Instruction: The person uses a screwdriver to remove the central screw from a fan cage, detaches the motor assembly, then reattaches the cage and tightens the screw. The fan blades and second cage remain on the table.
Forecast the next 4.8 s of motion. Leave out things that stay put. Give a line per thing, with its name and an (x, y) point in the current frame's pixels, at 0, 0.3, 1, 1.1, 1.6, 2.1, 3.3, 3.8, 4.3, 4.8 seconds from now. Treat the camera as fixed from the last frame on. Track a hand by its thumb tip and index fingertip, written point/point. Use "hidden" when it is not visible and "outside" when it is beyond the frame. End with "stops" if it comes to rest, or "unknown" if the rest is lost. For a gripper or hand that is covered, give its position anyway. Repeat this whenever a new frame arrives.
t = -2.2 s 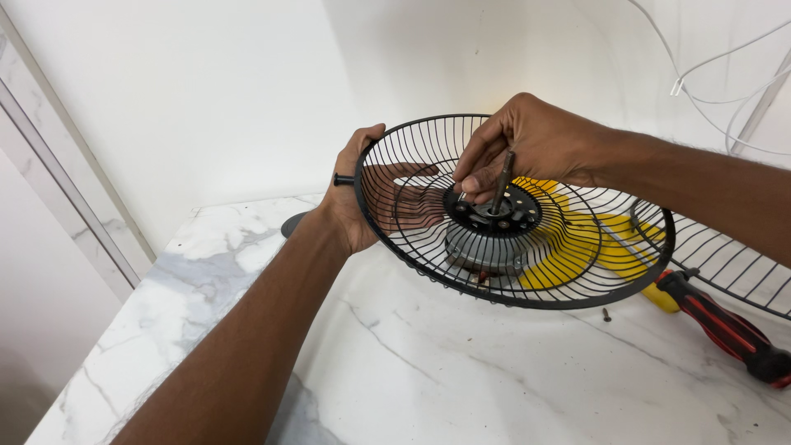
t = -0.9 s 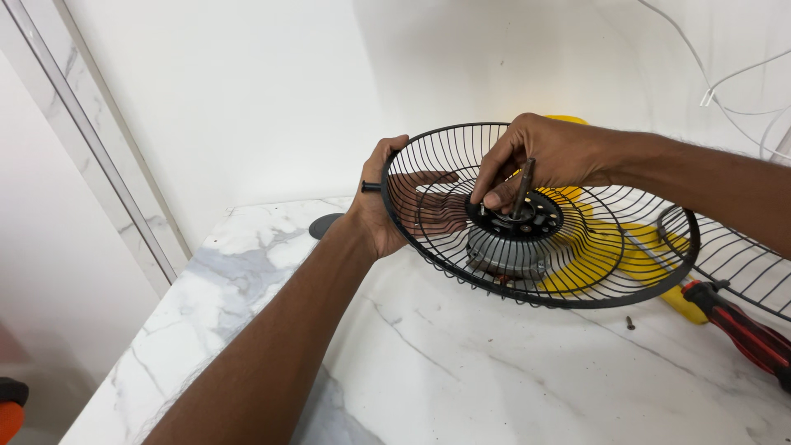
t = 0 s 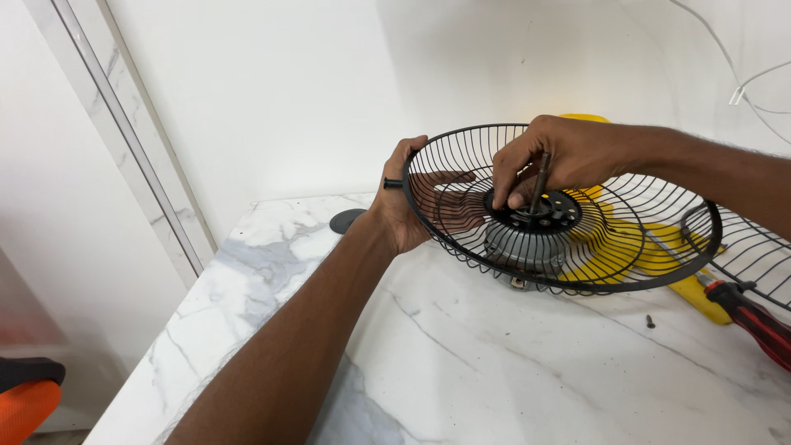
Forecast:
red and black screwdriver: (744, 311) (744, 311) (744, 311) (744, 311) (744, 311) (744, 311) (744, 311) (744, 311) (744, 311) (759, 293)
left hand: (419, 137)/(470, 177) (420, 135)/(469, 177) (422, 139)/(472, 178) (422, 138)/(471, 177) (421, 136)/(474, 178) (418, 135)/(470, 175) (415, 139)/(470, 181) (409, 139)/(468, 179) (417, 181)/(450, 193) (481, 268)/(482, 217)
right hand: (515, 212)/(497, 209) (509, 215)/(499, 209) (512, 212)/(495, 205) (513, 211)/(497, 206) (514, 212)/(495, 204) (514, 211)/(493, 204) (508, 213)/(496, 206) (558, 149)/(541, 146) (684, 199)/(695, 208) (687, 246)/(706, 254)

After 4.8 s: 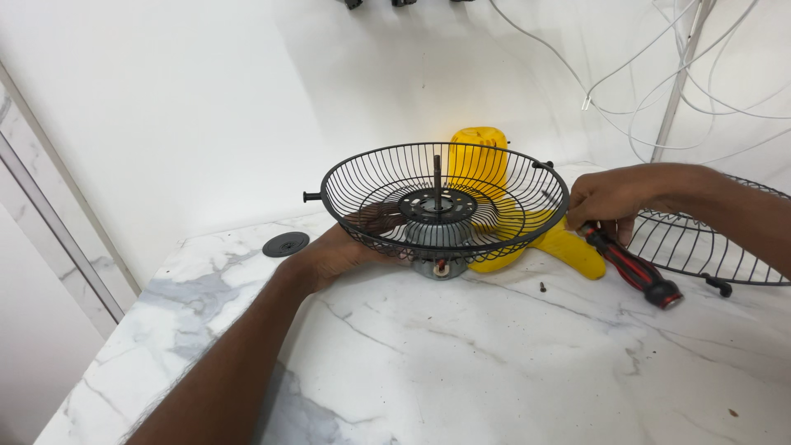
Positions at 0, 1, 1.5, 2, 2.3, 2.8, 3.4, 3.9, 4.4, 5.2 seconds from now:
black wire fan cage with motor: (439, 208) (431, 211) (431, 211) (431, 211) (431, 211) (431, 211) (431, 211) (440, 205) (396, 189) (375, 188)
red and black screwdriver: (617, 255) (501, 159) (422, 127) (362, 80) (401, 82) (445, 91) (458, 91) (464, 98) (474, 95) (442, 119)
small dark screw: hidden hidden hidden hidden hidden (397, 184) (416, 195) (418, 201) hidden hidden
left hand: (406, 264)/(405, 221) (260, 181)/(271, 184) (440, 158)/(430, 115) (399, 76)/(375, 90) (438, 85)/(408, 91) (420, 168)/(404, 164) (361, 258)/(368, 227) (459, 268)/(450, 221) (425, 235)/(390, 201) (384, 219)/(368, 193)
right hand: (571, 226)/(586, 231) (482, 115)/(483, 135) (460, 123)/(447, 135) (419, 130)/(413, 125) (428, 38)/(397, 62) (465, 34)/(462, 51) (470, 33)/(477, 50) (478, 44)/(489, 56) (503, 37)/(510, 57) (468, 72)/(477, 84)

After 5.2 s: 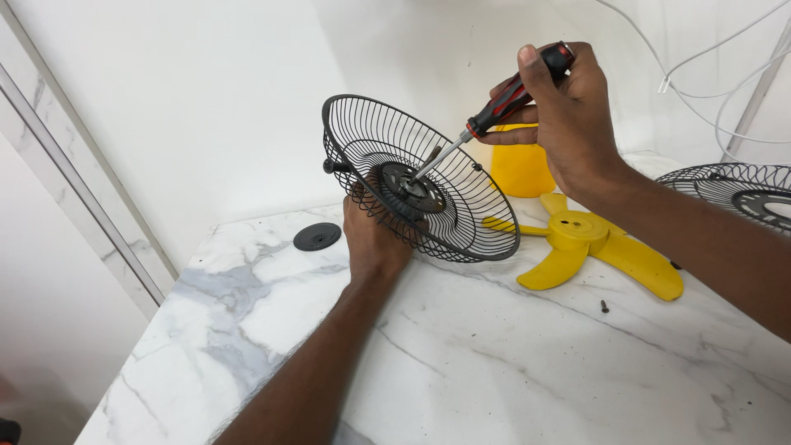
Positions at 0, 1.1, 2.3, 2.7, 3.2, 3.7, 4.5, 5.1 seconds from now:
red and black screwdriver: (498, 109) (485, 108) (490, 118) (486, 121) (486, 121) (486, 127) (489, 132) (485, 126)
right hand: (528, 51)/(536, 64) (516, 57)/(515, 48) (504, 94)/(513, 76) (507, 102)/(513, 75) (504, 101)/(508, 83) (512, 105)/(511, 89) (507, 98)/(518, 102) (501, 100)/(510, 91)

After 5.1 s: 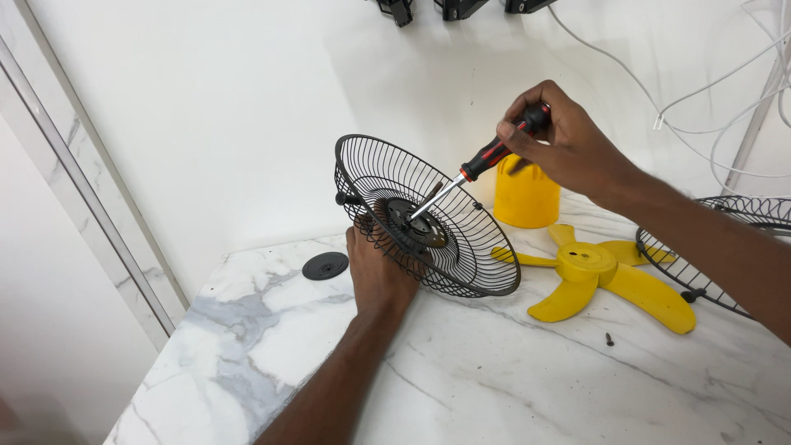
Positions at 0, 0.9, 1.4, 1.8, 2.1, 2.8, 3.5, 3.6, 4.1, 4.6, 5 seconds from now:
left hand: (419, 251)/(401, 223) (430, 263)/(397, 217) (434, 261)/(388, 208) (436, 256)/(394, 209) (436, 254)/(392, 205) (435, 260)/(390, 205) stops
right hand: (504, 132)/(513, 123) (502, 136)/(507, 126) (500, 145)/(505, 122) (496, 136)/(511, 123) (500, 138)/(500, 117) (499, 129)/(502, 105) (498, 127)/(519, 131) (494, 129)/(511, 128) (494, 127)/(515, 129) (499, 126)/(512, 125) (496, 127)/(519, 146)

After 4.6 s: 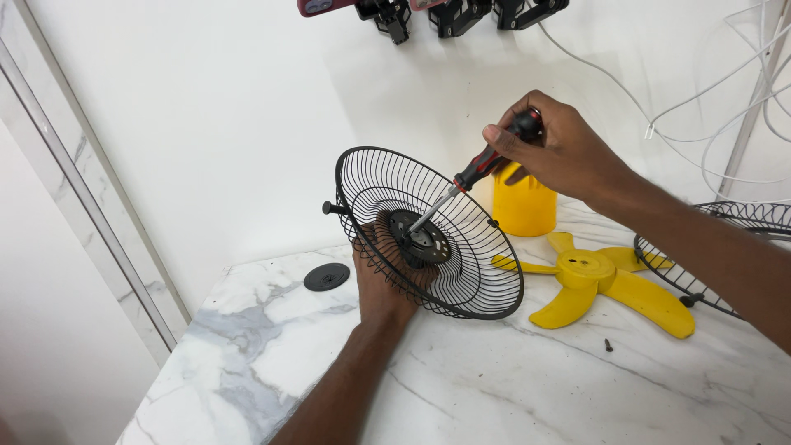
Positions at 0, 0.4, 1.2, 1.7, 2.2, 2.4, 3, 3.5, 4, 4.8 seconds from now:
red and black screwdriver: (481, 166) (486, 170) (481, 166) (481, 167) (482, 171) (480, 170) (477, 168) (478, 166) (480, 164) (541, 127)
left hand: (435, 271)/(388, 215) (433, 270)/(388, 215) (430, 266)/(388, 218) (428, 270)/(383, 216) (429, 271)/(387, 219) (430, 272)/(384, 217) (430, 271)/(384, 219) (429, 271)/(385, 216) (432, 267)/(385, 213) (426, 253)/(388, 222)
right hand: (493, 138)/(506, 137) (491, 139)/(513, 157) (489, 142)/(490, 122) (489, 155)/(496, 130) (493, 155)/(504, 138) (489, 142)/(500, 131) (487, 153)/(489, 129) (486, 152)/(496, 130) (491, 149)/(497, 124) (562, 102)/(571, 122)

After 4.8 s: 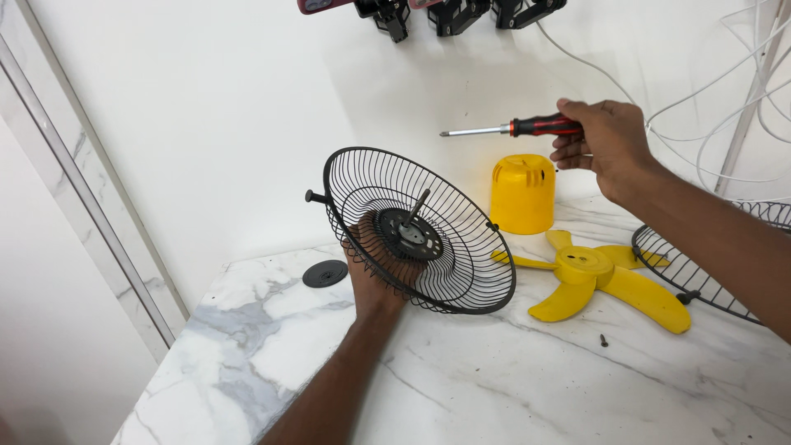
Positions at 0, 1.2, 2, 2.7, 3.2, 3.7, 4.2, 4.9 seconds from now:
black wire fan cage with motor: (412, 234) (414, 235) (438, 243) (442, 242) stops
red and black screwdriver: (539, 126) (517, 238) stops
left hand: (424, 251)/(386, 221) (440, 256)/(404, 221) (459, 279)/(445, 240) (463, 279)/(451, 239) (464, 287)/(456, 244) (461, 292)/(453, 248) (457, 305)/(452, 254) (460, 302)/(457, 251)
right hand: (560, 102)/(568, 122) (529, 246)/(538, 235) (510, 186)/(506, 202) (501, 198)/(504, 210) (502, 195)/(502, 210) (504, 185)/(505, 209) (596, 251)/(611, 256) (602, 357)/(604, 339)

